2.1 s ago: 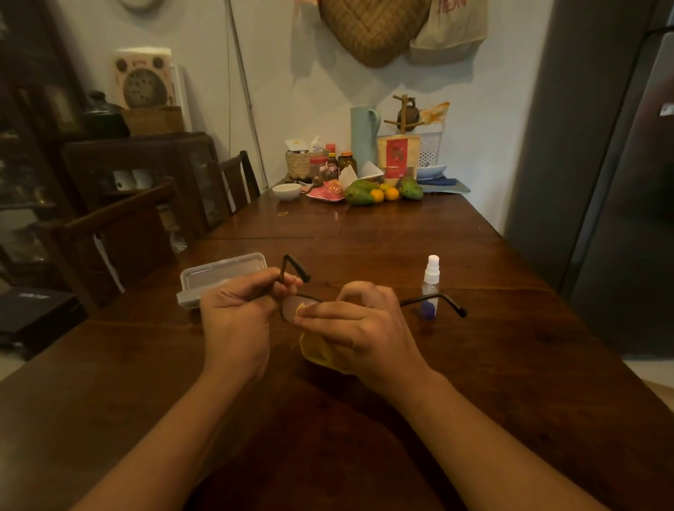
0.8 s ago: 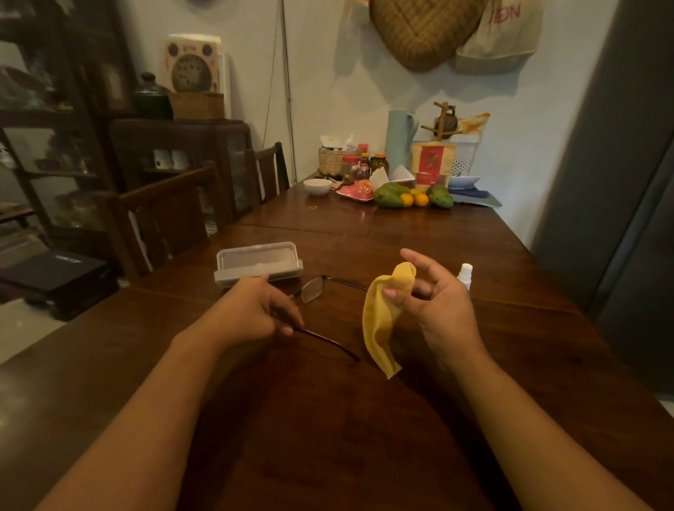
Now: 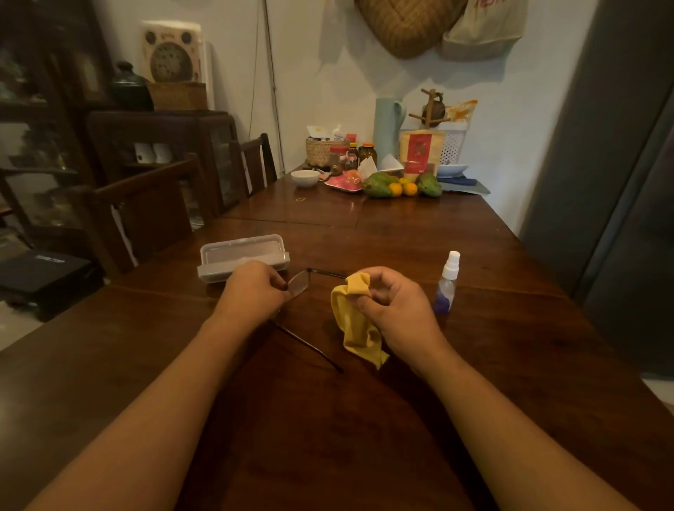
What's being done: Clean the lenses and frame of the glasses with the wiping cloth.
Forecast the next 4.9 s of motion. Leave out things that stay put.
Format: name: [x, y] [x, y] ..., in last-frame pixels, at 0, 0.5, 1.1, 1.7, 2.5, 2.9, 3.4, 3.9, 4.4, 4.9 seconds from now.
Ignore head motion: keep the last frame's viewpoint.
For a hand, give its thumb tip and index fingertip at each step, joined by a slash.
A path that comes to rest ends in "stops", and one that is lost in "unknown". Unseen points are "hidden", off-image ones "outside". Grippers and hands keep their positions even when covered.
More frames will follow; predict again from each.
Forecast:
black-framed glasses: [290, 290] [321, 278] [305, 268] [320, 273] [329, 300] [326, 297] [323, 293] stops
yellow wiping cloth: [356, 319] [353, 309] [334, 305] [360, 341] [360, 300] [364, 312] [362, 308] [364, 306] [353, 320] [353, 313]
left hand: [290, 293]/[291, 286] [320, 282]/[321, 284] [305, 271]/[307, 271] [308, 271]/[323, 273] [330, 305]/[335, 297] [323, 296]/[330, 292] [320, 291]/[329, 285] [318, 289]/[325, 286] [318, 290]/[324, 287] [313, 287]/[322, 287]
right hand: [352, 295]/[350, 277] [354, 295]/[340, 270] [354, 310]/[337, 268] [369, 284]/[367, 270] [378, 282]/[358, 279] [372, 292]/[358, 289] [372, 287]/[355, 289] [370, 283]/[355, 285] [367, 285]/[344, 297] [366, 284]/[346, 288]

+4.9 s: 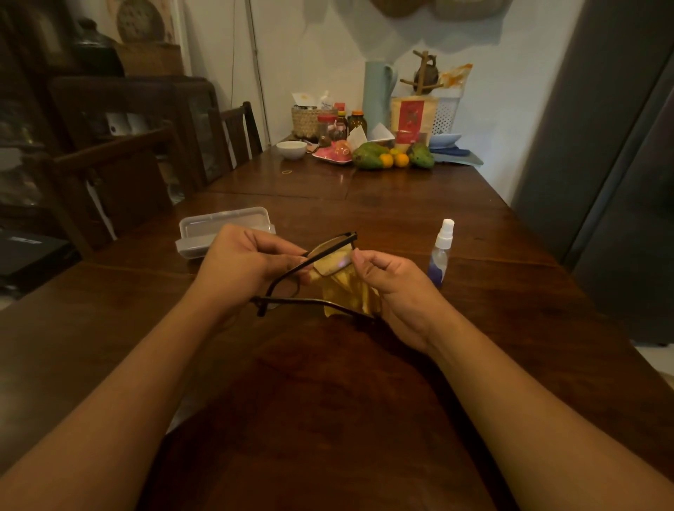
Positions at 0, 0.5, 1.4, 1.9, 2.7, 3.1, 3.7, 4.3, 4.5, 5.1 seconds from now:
black-framed glasses: [307, 262] [295, 255] [298, 260] [298, 261] [308, 265] [309, 266] [305, 265] [285, 281] [282, 295] [282, 321]
yellow wiping cloth: [342, 284] [330, 239] [342, 262] [330, 280] [352, 293] [339, 297] [348, 287] [368, 280] [353, 274] [332, 264]
left hand: [299, 259]/[309, 258] [287, 254]/[299, 253] [287, 259]/[301, 262] [285, 261]/[300, 266] [300, 260]/[309, 262] [299, 258]/[310, 265] [298, 258]/[310, 262] [287, 277]/[287, 273] [283, 295]/[288, 288] [205, 243]/[206, 236]
right hand: [355, 255]/[334, 259] [328, 284]/[312, 250] [340, 272]/[345, 260] [333, 279]/[323, 251] [361, 255]/[337, 260] [349, 271]/[334, 264] [365, 258]/[345, 259] [379, 246]/[361, 244] [370, 246]/[353, 232] [338, 246]/[330, 223]

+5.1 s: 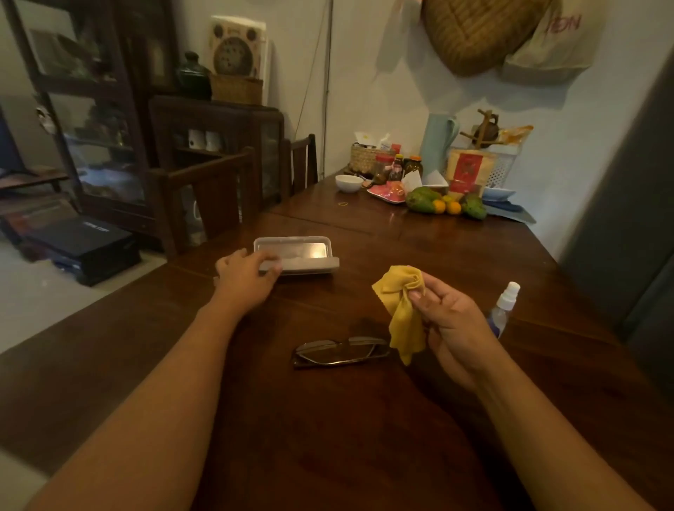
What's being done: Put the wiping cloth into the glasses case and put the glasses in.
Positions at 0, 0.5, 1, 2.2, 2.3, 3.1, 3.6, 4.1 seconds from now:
black-framed glasses: [342, 351] [342, 351] [342, 351] [334, 345] [342, 343] [387, 279] [394, 257] [392, 253]
yellow wiping cloth: [402, 308] [369, 268] [320, 286] [347, 301] stops
translucent plastic glasses case: [296, 256] [334, 278] [338, 280] [344, 283] stops
left hand: [279, 265]/[277, 258] [314, 301]/[315, 299] [320, 314]/[309, 306] [307, 295]/[303, 285] [307, 292]/[302, 282] [350, 276]/[355, 264] [344, 264]/[325, 251] [342, 254]/[298, 222]
right hand: [412, 293]/[404, 269] [364, 250]/[351, 239] [328, 281]/[326, 272] [333, 348]/[323, 324] [337, 338]/[335, 315] [383, 242]/[387, 236] [393, 229]/[395, 230] [404, 228]/[402, 226]

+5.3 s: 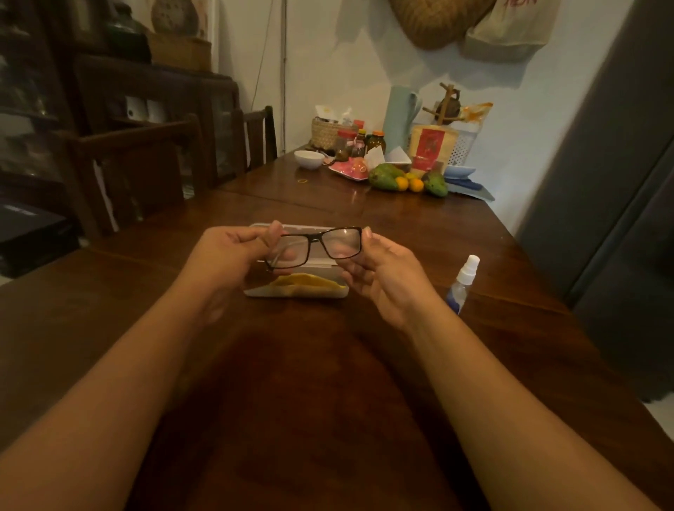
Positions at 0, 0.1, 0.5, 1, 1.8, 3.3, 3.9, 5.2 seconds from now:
black-framed glasses: [314, 244] [312, 249] [311, 252] [304, 261] [296, 274] [323, 295] [323, 295] hidden
translucent plastic glasses case: [299, 264] [299, 264] [299, 264] [299, 264] [299, 264] [325, 282] [320, 290] [327, 275]
left hand: [282, 226]/[291, 237] [276, 225]/[289, 238] [266, 234]/[274, 236] [264, 240]/[261, 246] [268, 250]/[258, 258] [281, 281]/[284, 244] [287, 276]/[296, 261] [300, 273]/[310, 253]
right hand: [362, 231]/[343, 236] [358, 237]/[343, 239] [359, 241]/[345, 245] [352, 252]/[342, 253] [344, 259]/[339, 273] [374, 235]/[353, 269] [357, 273]/[351, 259] [357, 272]/[352, 263]

